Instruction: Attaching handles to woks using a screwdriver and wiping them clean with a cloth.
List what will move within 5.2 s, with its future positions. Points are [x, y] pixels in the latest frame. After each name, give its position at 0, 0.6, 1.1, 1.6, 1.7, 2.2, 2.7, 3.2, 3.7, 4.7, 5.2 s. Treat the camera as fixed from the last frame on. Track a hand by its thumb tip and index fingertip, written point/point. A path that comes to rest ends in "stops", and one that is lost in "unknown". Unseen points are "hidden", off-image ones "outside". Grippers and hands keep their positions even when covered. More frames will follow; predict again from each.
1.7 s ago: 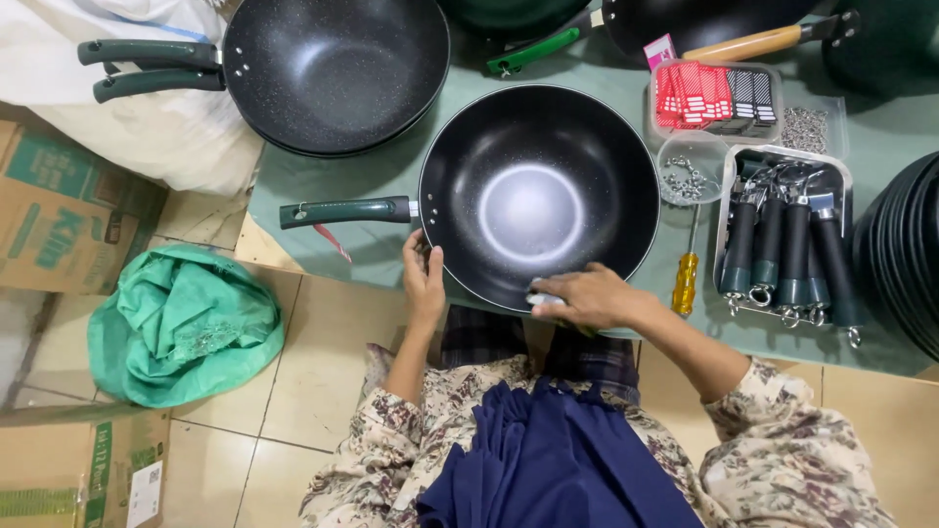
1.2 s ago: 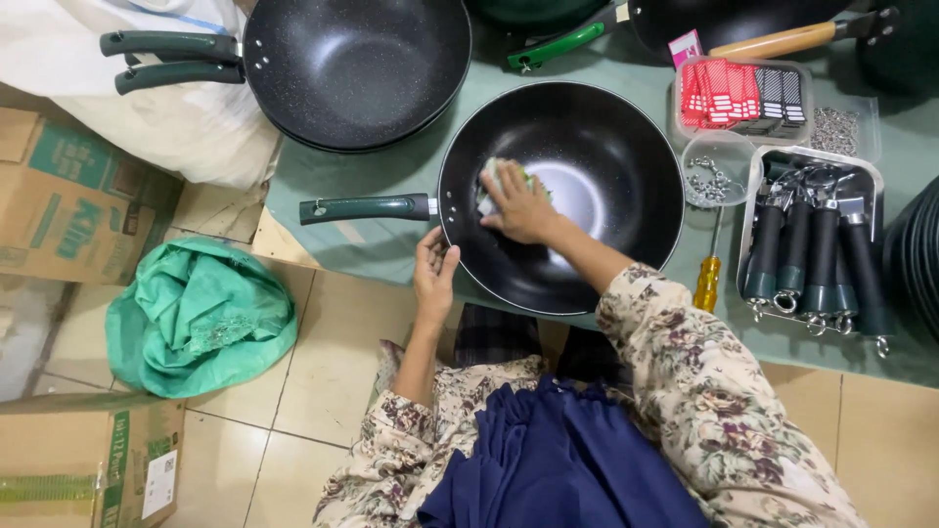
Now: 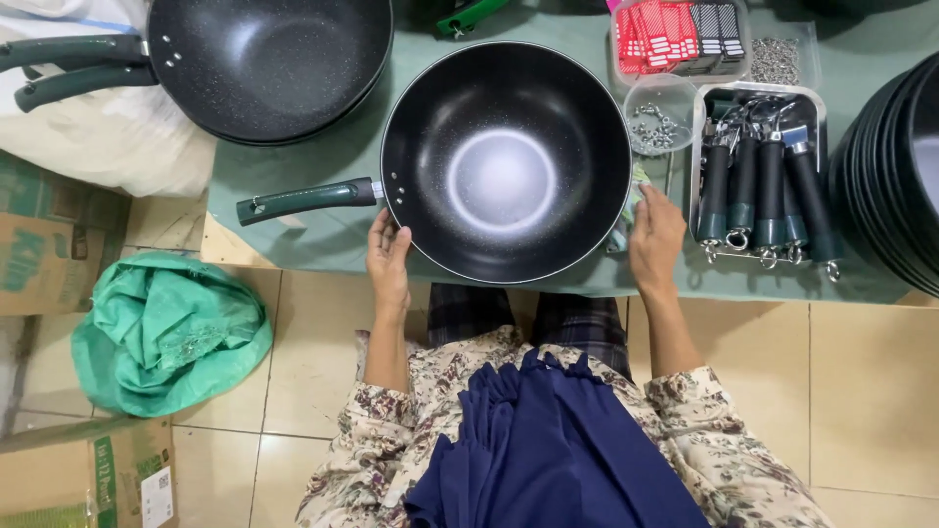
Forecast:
black wok with green handle: [506, 161] [518, 183] [383, 40] [279, 7] [283, 13] [293, 7] [300, 22] [293, 24] [251, 19] stops
green and white patterned cloth: [629, 205] [609, 183] stops
handleless wok, green outside and black inside: [930, 154] [930, 154] [930, 154] [930, 154] [930, 154] [930, 154] [930, 154] [930, 154] [930, 154] outside outside
left hand: [407, 228]/[384, 208] [395, 232]/[355, 211] [229, 144]/[138, 119] [136, 77]/[77, 52] [140, 79]/[91, 55] [160, 78]/[113, 57] [149, 69]/[97, 51] [163, 83]/[138, 69] [383, 56]/[383, 23] [893, 153]/[876, 115] [909, 151]/[896, 99]
right hand: [642, 203]/[639, 186] [597, 246]/[601, 228] [473, 116]/[476, 103] [338, 55]/[350, 49] [335, 52]/[345, 47] [353, 58]/[358, 39] [363, 70]/[368, 60] [375, 82]/[391, 64] [551, 113]/[545, 97] outside outside

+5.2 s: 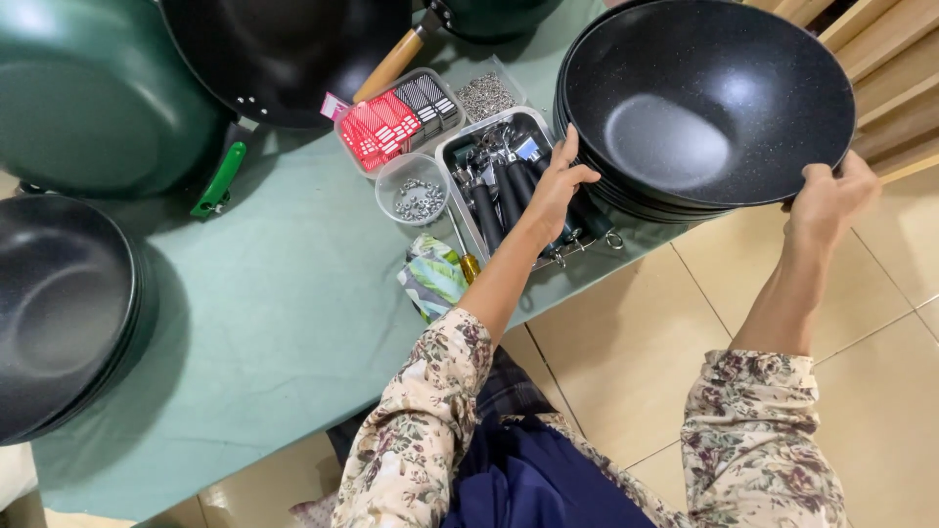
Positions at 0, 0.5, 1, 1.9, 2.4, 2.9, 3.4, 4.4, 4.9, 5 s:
green and white patterned cloth: [433, 277] [433, 277] [433, 277] [433, 277] [433, 277] [433, 277] [433, 277] [354, 333] [349, 362] [353, 363]
handleless wok, green outside and black inside: [709, 103] [626, 95] [425, 200] [235, 329] [244, 321] [288, 275] [285, 273] [260, 284] [265, 299] [268, 302]
left hand: [596, 171]/[572, 126] [482, 217]/[474, 166] [386, 347]/[383, 312] [298, 413]/[310, 409] [150, 381]/[180, 354] [198, 323]/[226, 308] [300, 360]/[336, 353] [295, 364]/[322, 368] [302, 366]/[324, 378] [311, 365]/[330, 376]
right hand: [808, 178]/[824, 182] [755, 151]/[753, 118] [553, 183]/[532, 146] [165, 264]/[145, 244] [351, 275]/[356, 259] [387, 312]/[390, 290] [385, 292]/[385, 286] [376, 352]/[353, 345] [357, 350]/[359, 343] [360, 349]/[363, 344]

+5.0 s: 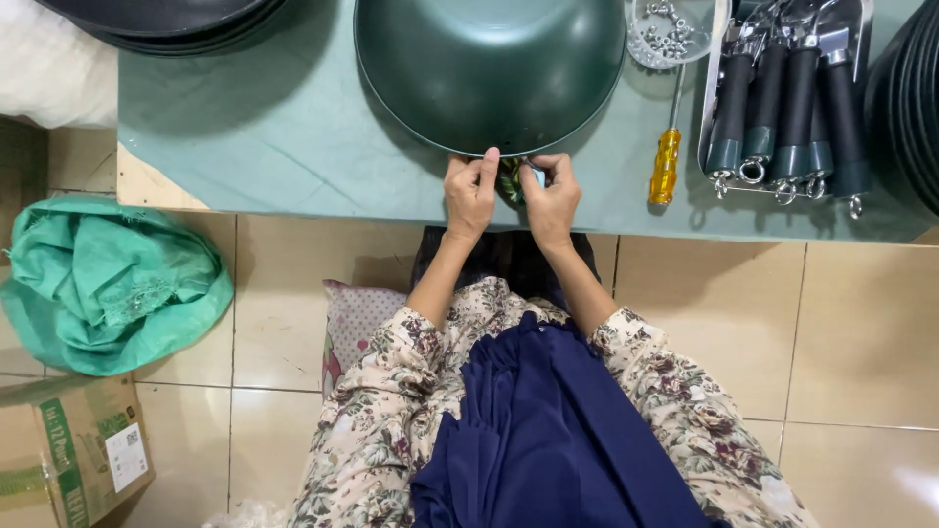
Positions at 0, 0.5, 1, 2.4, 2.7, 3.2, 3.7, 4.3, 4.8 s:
handleless wok, green outside and black inside: [489, 51] [497, 57] [502, 47] [501, 17] stops
black and green handle with ring: [795, 111] [795, 111] [795, 111] [795, 111] [795, 111] [795, 111] [795, 111] [795, 111] [861, 85]
left hand: [497, 153]/[498, 178] [507, 163]/[500, 178] [503, 164]/[496, 187] [701, 135]/[720, 131] [779, 129]/[787, 105] [770, 124]/[775, 110] [798, 152]/[789, 105] [775, 159]/[786, 107] [775, 161]/[782, 107]
right hand: [529, 168]/[536, 165] [531, 164]/[541, 166] [542, 163]/[545, 169] [721, 169]/[719, 155] [836, 101]/[849, 86] [800, 109]/[834, 79] [810, 111]/[845, 81] [792, 118]/[837, 72] [872, 108]/[903, 77]

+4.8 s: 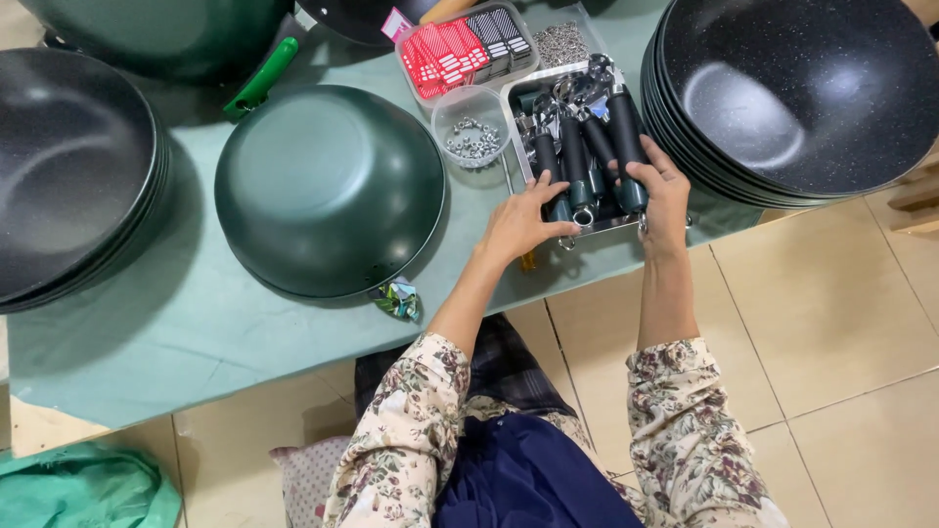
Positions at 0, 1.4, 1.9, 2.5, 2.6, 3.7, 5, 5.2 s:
black and green handle with ring: [627, 147] [614, 148] [593, 155] [606, 157] [600, 155] [594, 168] stops
black and green handle with ring: [643, 158] [643, 158] [643, 158] [643, 158] [643, 158] [643, 172] [648, 189] [657, 179]
left hand: [579, 229]/[568, 185] [578, 230]/[567, 185] [574, 228]/[564, 182] [571, 231]/[561, 183] [572, 230]/[561, 183] [572, 231]/[560, 184] [563, 229]/[555, 194] [548, 238]/[543, 210]
right hand: [628, 167]/[642, 137] [611, 177]/[631, 136] [587, 184]/[603, 150] [616, 166]/[624, 138] [608, 166]/[612, 143] [663, 183]/[660, 172] [651, 212]/[667, 192] [659, 204]/[674, 185]

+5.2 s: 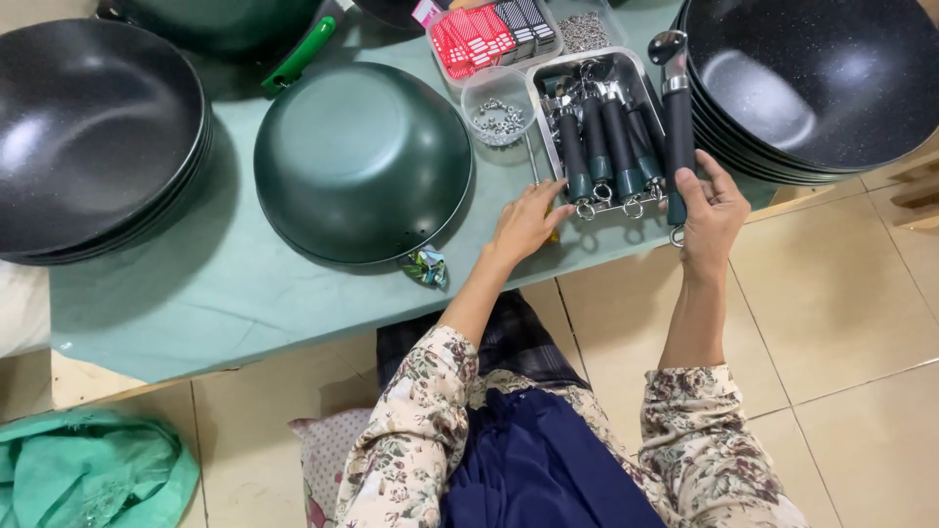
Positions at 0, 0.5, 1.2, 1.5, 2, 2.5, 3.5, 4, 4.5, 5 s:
black and green handle with ring: [574, 151] [574, 151] [552, 128] [551, 122] [537, 119] [553, 136] [553, 164] [512, 179] [424, 189] [341, 170]
black and green handle with ring: [679, 148] [649, 136] [641, 124] stops
left hand: [573, 206]/[567, 181] [602, 227]/[605, 178] [563, 174]/[559, 149] [561, 158]/[551, 132] [535, 149]/[518, 128] [564, 183]/[554, 158] [547, 209]/[533, 186] [491, 234]/[476, 214] [415, 258]/[406, 247] [297, 223]/[278, 209]
right hand: [683, 169]/[697, 153] [650, 160]/[668, 141] [642, 143]/[656, 122] [640, 141]/[651, 121] [631, 144]/[644, 122] [625, 146]/[640, 122] [623, 141]/[639, 115] [564, 166]/[562, 152] [423, 169]/[451, 119] [374, 126]/[372, 107]

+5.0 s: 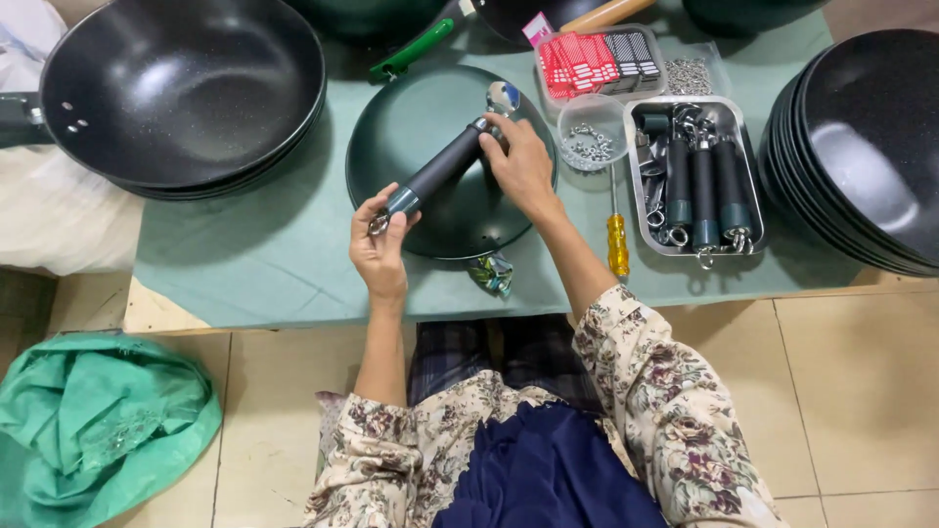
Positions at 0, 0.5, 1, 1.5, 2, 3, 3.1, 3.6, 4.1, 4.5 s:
black and green handle with ring: [439, 170] [415, 152] stops
small metal screws: hidden hidden hidden hidden hidden hidden hidden [590, 129] [602, 142] [576, 231]
left hand: [398, 214]/[383, 197] [345, 161]/[330, 149] [339, 162]/[323, 145] [536, 168]/[546, 158] [577, 167]/[582, 156] [567, 161]/[570, 150] [568, 160]/[572, 149] [563, 169]/[566, 159] [594, 161]/[595, 145] [577, 240]/[571, 231]
right hand: [482, 136]/[484, 117] [464, 133]/[486, 126] [455, 141]/[467, 121] [580, 99]/[572, 87] [593, 149]/[587, 140] [574, 156]/[573, 152] [571, 155]/[572, 152] [595, 137]/[584, 126] [603, 147]/[599, 130] [579, 236]/[579, 219]

